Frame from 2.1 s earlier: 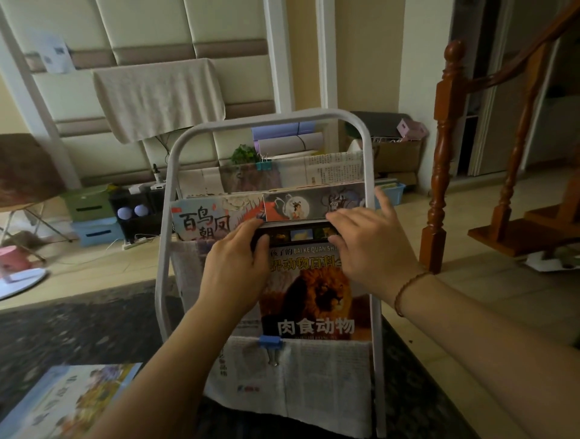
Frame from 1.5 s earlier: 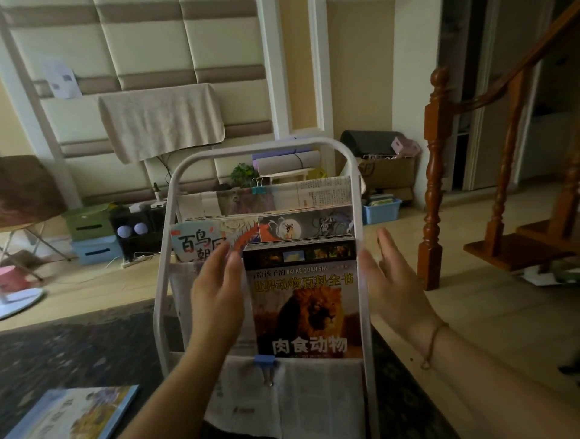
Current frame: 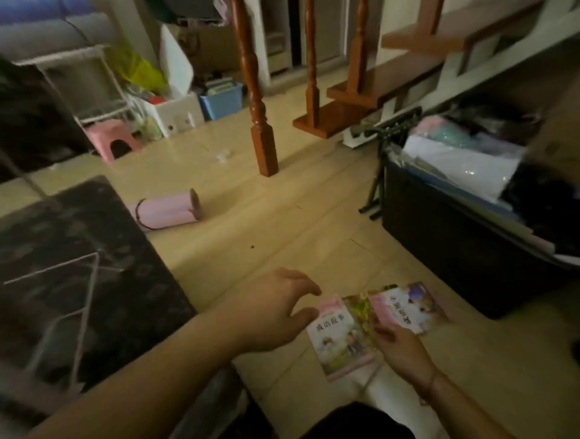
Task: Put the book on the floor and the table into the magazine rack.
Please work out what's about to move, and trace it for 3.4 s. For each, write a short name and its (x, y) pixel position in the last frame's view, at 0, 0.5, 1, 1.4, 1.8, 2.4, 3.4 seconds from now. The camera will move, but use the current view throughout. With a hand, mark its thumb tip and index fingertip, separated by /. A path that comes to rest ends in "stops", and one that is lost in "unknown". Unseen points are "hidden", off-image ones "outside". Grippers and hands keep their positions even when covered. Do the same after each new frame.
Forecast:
green insect book: (364, 312) (364, 312) (360, 327) (366, 342) (361, 338) (304, 311) hidden
pink idiom story book: (338, 338) (338, 323) (297, 312) (296, 311) (296, 311) hidden hidden
pink idiom crossword book: (410, 310) (410, 310) (410, 310) (410, 310) (396, 319) (421, 329) hidden
left hand: (323, 305)/(326, 284) (342, 355)/(339, 335) (309, 354)/(309, 335) (336, 357)/(336, 345) (339, 346)/(326, 337) (268, 267)/(273, 264) unknown
right hand: (367, 333)/(364, 325) (362, 359)/(370, 352) (339, 383)/(341, 375) (355, 369)/(370, 381) (346, 355)/(340, 355) (371, 319)/(352, 307) unknown

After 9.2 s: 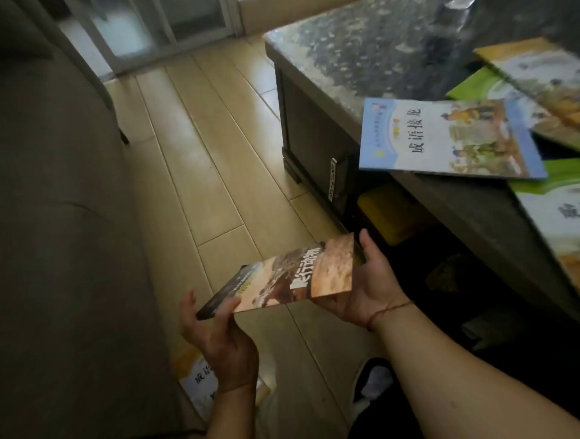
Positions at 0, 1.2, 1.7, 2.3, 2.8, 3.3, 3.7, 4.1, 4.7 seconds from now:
green idiom story book: (557, 213) (557, 213) (557, 213) (557, 213) (557, 213) (536, 234) (567, 251) outside hidden

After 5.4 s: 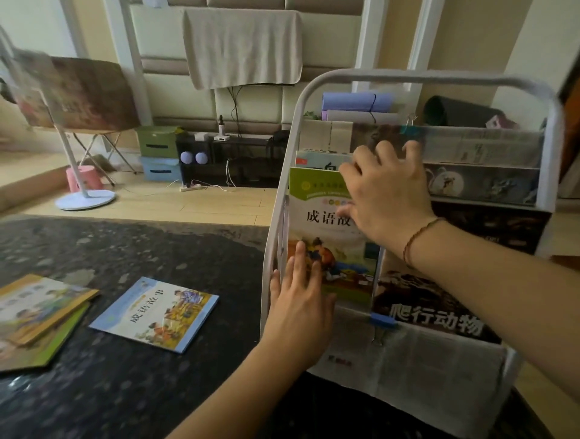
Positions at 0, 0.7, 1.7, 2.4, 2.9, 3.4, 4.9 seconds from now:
green idiom story book: (333, 237) (330, 256) (347, 246) (347, 246) (347, 246) hidden hidden
blue idiom story book: (155, 313) (155, 313) (155, 313) (152, 316) (158, 326) (235, 363) (332, 262)
left hand: (335, 291)/(318, 246) (332, 317)/(320, 272) (181, 379)/(176, 345) (182, 382)/(173, 351) (145, 357)/(150, 357) (211, 366)/(218, 343) (335, 310)/(311, 270)
right hand: (335, 210)/(353, 170) (333, 241)/(348, 192) (187, 362)/(197, 325) (189, 304)/(207, 287) (206, 339)/(213, 330) (263, 287)/(267, 207) (347, 222)/(353, 193)

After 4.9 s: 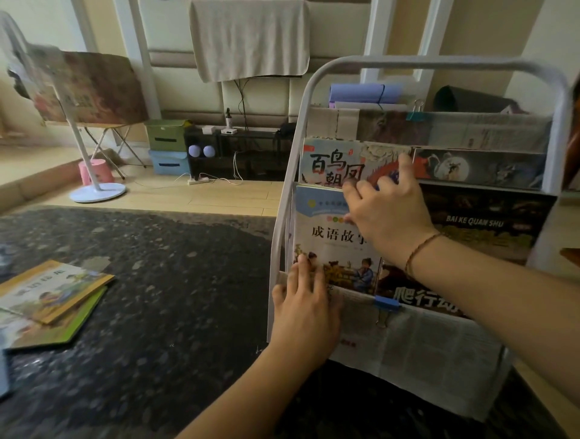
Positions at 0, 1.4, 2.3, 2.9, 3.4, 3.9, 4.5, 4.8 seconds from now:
blue idiom story book: (337, 244) hidden (334, 261) (334, 261) hidden hidden hidden hidden
blue idiom chain book: hidden outside (166, 324) (339, 193) (340, 225) (336, 246) (284, 236) (284, 236)
left hand: (340, 293)/(317, 255) outside (168, 349)/(129, 303) (308, 217)/(284, 170) (335, 253)/(311, 208) (343, 303)/(322, 253) (105, 332)/(94, 304) (57, 355)/(37, 328)
right hand: (353, 208)/(359, 181) outside/(18, 402) (208, 373)/(227, 332) (346, 151)/(337, 111) (348, 189)/(354, 153) (347, 224)/(353, 180) (188, 308)/(188, 271) (120, 371)/(125, 329)

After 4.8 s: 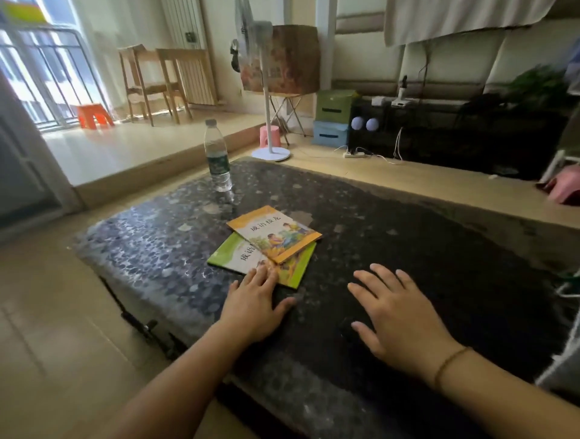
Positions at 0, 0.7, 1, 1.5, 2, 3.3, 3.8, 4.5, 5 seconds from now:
orange idiom chain book: (274, 233) (311, 284) (311, 307) (436, 392) outside outside hidden hidden hidden
green idiom crossword book: (260, 259) (268, 318) (255, 304) (267, 299) (267, 299) (267, 299) hidden hidden hidden
left hand: (295, 296)/(275, 264) (298, 390)/(294, 357) (294, 320)/(326, 340) unknown
right hand: (358, 341)/(358, 297) (293, 335)/(299, 297) (322, 353)/(328, 348) outside/(562, 317) outside outside unknown

